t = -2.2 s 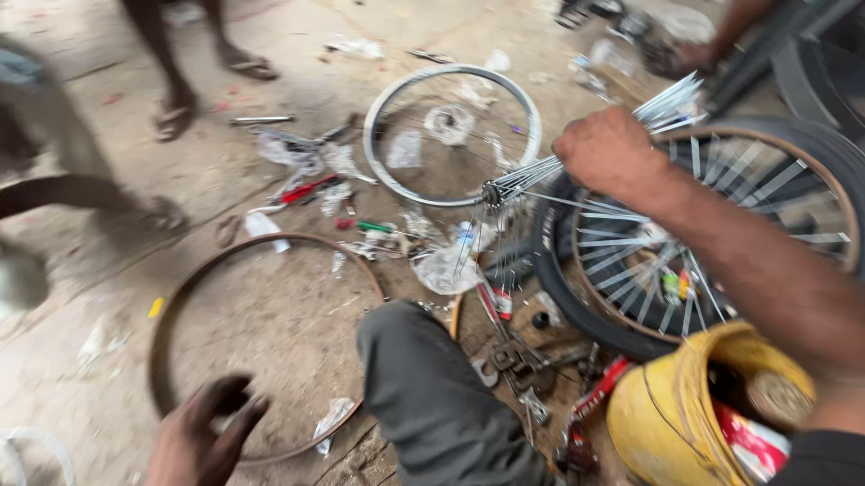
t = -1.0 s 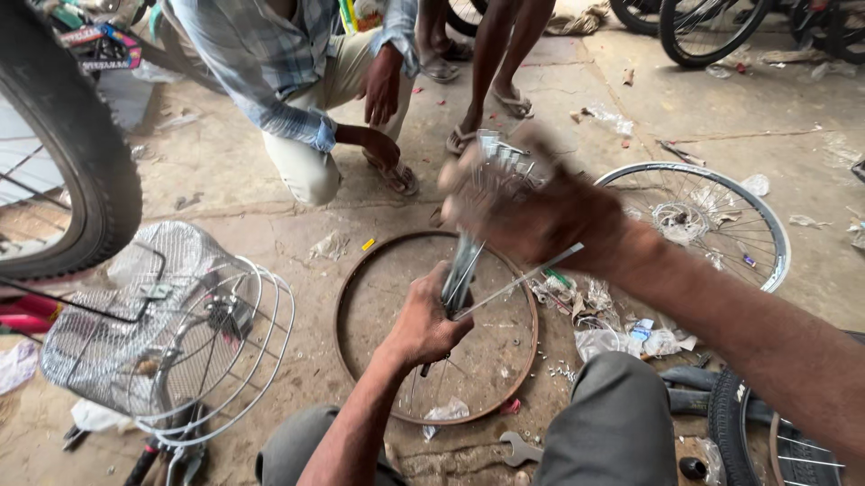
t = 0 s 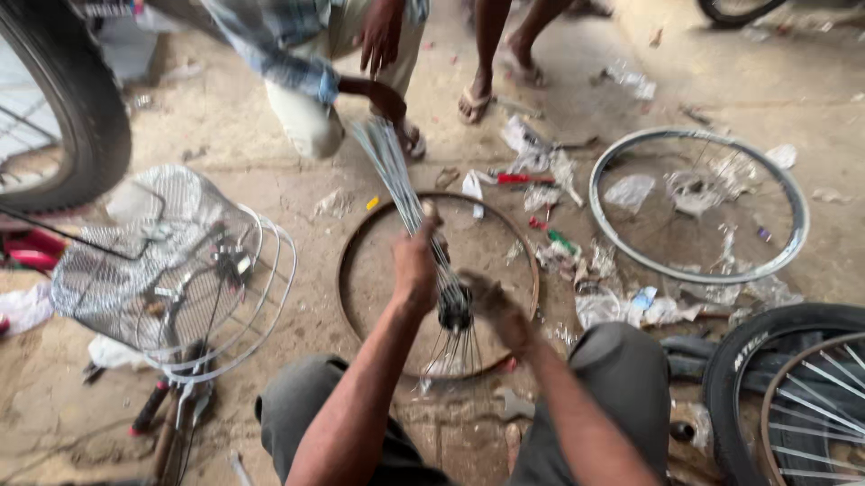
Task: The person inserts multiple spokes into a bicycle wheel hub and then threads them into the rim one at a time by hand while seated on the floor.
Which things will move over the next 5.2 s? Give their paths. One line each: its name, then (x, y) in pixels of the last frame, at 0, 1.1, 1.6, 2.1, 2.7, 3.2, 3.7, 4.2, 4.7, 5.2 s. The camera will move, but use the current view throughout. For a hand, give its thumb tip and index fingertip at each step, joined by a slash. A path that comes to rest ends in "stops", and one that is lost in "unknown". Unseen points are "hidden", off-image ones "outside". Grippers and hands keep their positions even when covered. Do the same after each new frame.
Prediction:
black wheel hub with silver spokes: (454, 305) (413, 283) (382, 261) (378, 255) (436, 295) (431, 254) (429, 247) (428, 254) (431, 259) (420, 254)
left hand: (424, 206)/(436, 227) (373, 195)/(387, 198) (303, 179)/(322, 184) (302, 171)/(305, 182) (359, 280)/(363, 282) (366, 264)/(373, 265) (370, 258)/(373, 261) (371, 266)/(370, 272) (372, 264)/(370, 268) (378, 270)/(374, 269)
right hand: (493, 284)/(460, 267) (392, 335)/(398, 302) (385, 342)/(389, 305) (399, 311)/(405, 306) (484, 307)/(487, 306) (475, 263)/(481, 256) (445, 268)/(454, 255) (438, 258)/(442, 250) (472, 287)/(477, 283) (433, 313)/(430, 316)

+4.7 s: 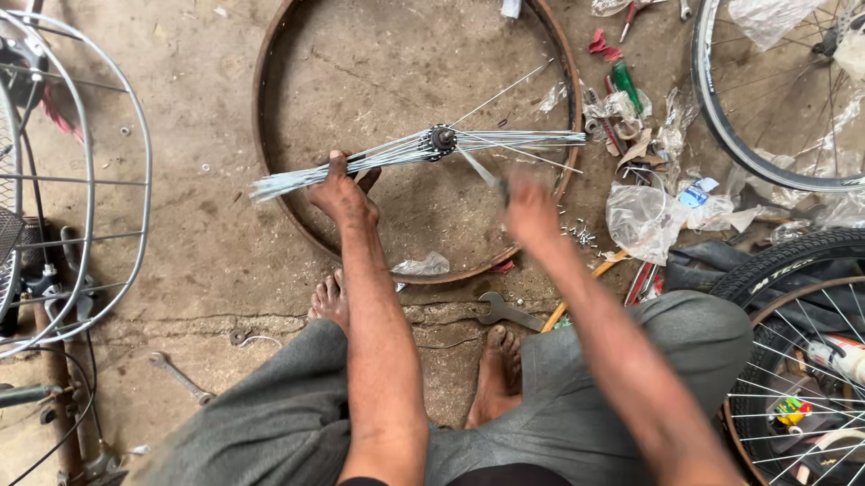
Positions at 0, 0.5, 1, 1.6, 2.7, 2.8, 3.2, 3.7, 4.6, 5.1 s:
black wheel hub with silver spokes: (439, 140) (420, 129) (427, 137) (424, 118) (423, 130) (427, 129) (420, 134) (424, 126) (425, 110) (427, 111)
bare rusty brown wheel rim: (418, 124) (418, 124) (418, 124) (418, 124) (418, 124) (418, 124) (418, 124) (421, 108) (418, 98) (421, 117)
left hand: (337, 151)/(333, 154) (349, 163)/(341, 157) (388, 152)/(387, 145) (428, 191)/(424, 193) (429, 212)/(409, 210) (439, 207)/(412, 205) (432, 208)/(433, 197) (425, 260)/(427, 243) (417, 253)/(422, 246) (422, 255)/(420, 250)
right hand: (498, 192)/(505, 181) (437, 233)/(432, 234) (434, 234)/(429, 236) (438, 224)/(430, 218) (436, 243)/(435, 237) (457, 233)/(436, 239) (448, 249)/(448, 239) (453, 243)/(460, 234) (451, 210)/(453, 204) (447, 224)/(451, 220)

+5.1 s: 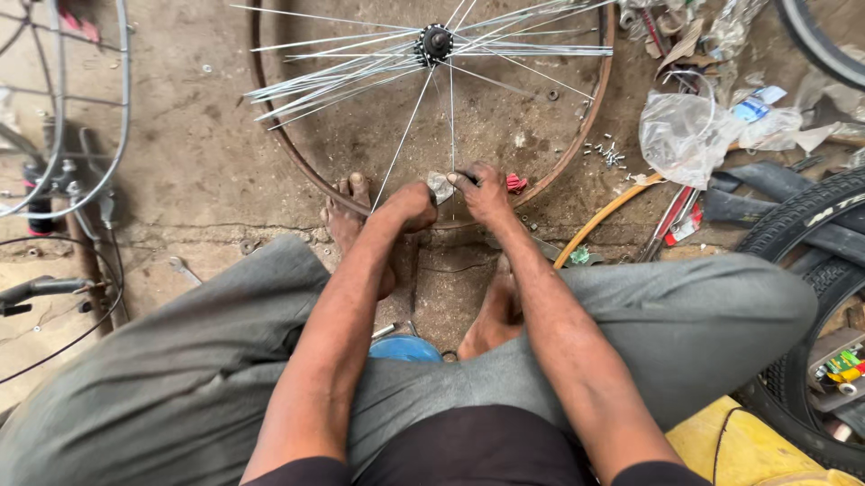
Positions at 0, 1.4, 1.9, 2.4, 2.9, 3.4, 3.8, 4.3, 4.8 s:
black wheel hub with silver spokes: (434, 45) (455, 53) (444, 52) (435, 57) (434, 60) (435, 68) (441, 80) (422, 60) (439, 41)
thin orange hoop: (603, 213) (603, 213) (603, 213) (603, 213) (603, 213) (603, 213) (603, 213) (603, 213) (656, 210)
left hand: (424, 210)/(423, 205) (425, 198)/(432, 191) (460, 209)/(452, 211) (458, 214)/(446, 219) (459, 215)/(447, 223) (459, 212)/(446, 219) (460, 216)/(444, 224) (459, 214)/(444, 221) (468, 209)/(455, 217)
right hand: (452, 176)/(457, 173) (458, 181)/(462, 179) (455, 183)/(459, 182) (481, 184)/(476, 173) (479, 186)/(475, 178) (480, 185)/(477, 184) (485, 197)/(484, 192) (577, 192)/(584, 187) (596, 226)/(631, 211)

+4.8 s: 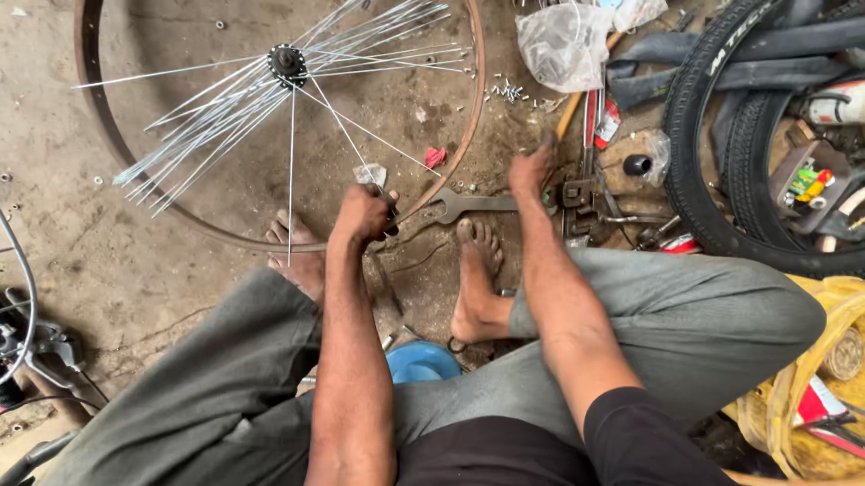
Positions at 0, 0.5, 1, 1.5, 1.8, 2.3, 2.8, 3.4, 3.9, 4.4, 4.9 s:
bare rusty brown wheel rim: (281, 65) (281, 70) (289, 66) (295, 61) (292, 59) (293, 60) (299, 71) (291, 69) (291, 69) (291, 60) (286, 62)
thin orange hoop: (568, 115) (545, 136) (575, 103) (551, 123) stops
bunch of small silver spoke nipples: (508, 92) (508, 92) (508, 92) hidden hidden hidden (528, 157) (449, 226) (431, 226) (422, 224) hidden
left hand: (395, 194)/(390, 208) (395, 200)/(388, 217) (397, 201)/(390, 218) (401, 196)/(392, 215) (401, 193)/(393, 213) (401, 187)/(394, 203) (400, 186)/(400, 187) (403, 173)/(398, 184) (408, 182)/(398, 188) (401, 173)/(395, 175) (407, 172)/(399, 179)
right hand: (528, 157)/(549, 128) (544, 114)/(566, 85) (519, 113)/(551, 89) (447, 89)/(471, 55) (461, 122)/(454, 95) (484, 104)/(480, 102) (541, 141)/(539, 140) (452, 212)/(449, 205) (431, 212)/(428, 204) (421, 210)/(421, 204) (421, 208)/(423, 197)

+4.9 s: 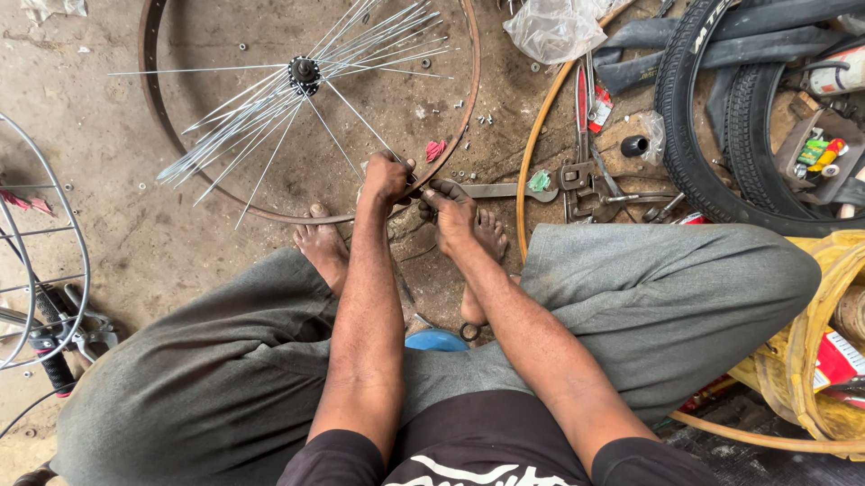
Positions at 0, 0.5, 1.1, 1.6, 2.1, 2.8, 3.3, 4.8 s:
black wheel hub with silver spokes: (304, 74) (310, 74) (308, 80) (308, 79) (309, 86) stops
bare rusty brown wheel rim: (309, 68) (312, 65) (312, 67) (310, 64) (310, 71) (320, 85) (307, 97) (303, 81)
left hand: (413, 159)/(407, 168) (418, 164)/(411, 174) (418, 164)/(412, 176) (418, 166)/(412, 179) (415, 168)/(411, 182) (352, 156)/(329, 166) (382, 174)/(347, 159) (415, 174)/(414, 173)
right hand: (428, 193)/(430, 184) (433, 190)/(433, 186) (438, 193)/(438, 191) (440, 188)/(437, 186) (434, 191)/(431, 190) (439, 174)/(431, 192) (407, 212)/(402, 220) (410, 220)/(404, 216)

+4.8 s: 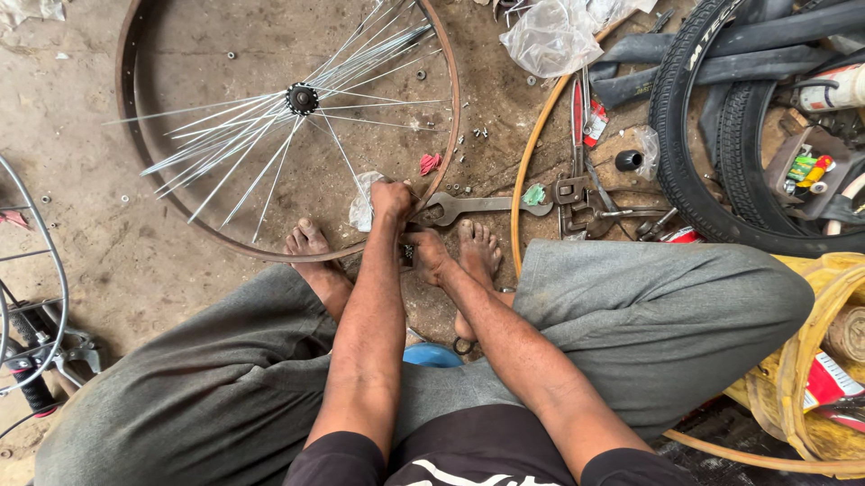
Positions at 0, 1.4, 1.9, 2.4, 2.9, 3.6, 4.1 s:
black wheel hub with silver spokes: (301, 99) (281, 101) (284, 98) (284, 94) (285, 109) (283, 117) (285, 117)
right hand: (401, 234)/(395, 230) (431, 213)/(426, 208) (429, 199)/(431, 194) (422, 197)/(423, 193) (420, 202)/(421, 197) stops

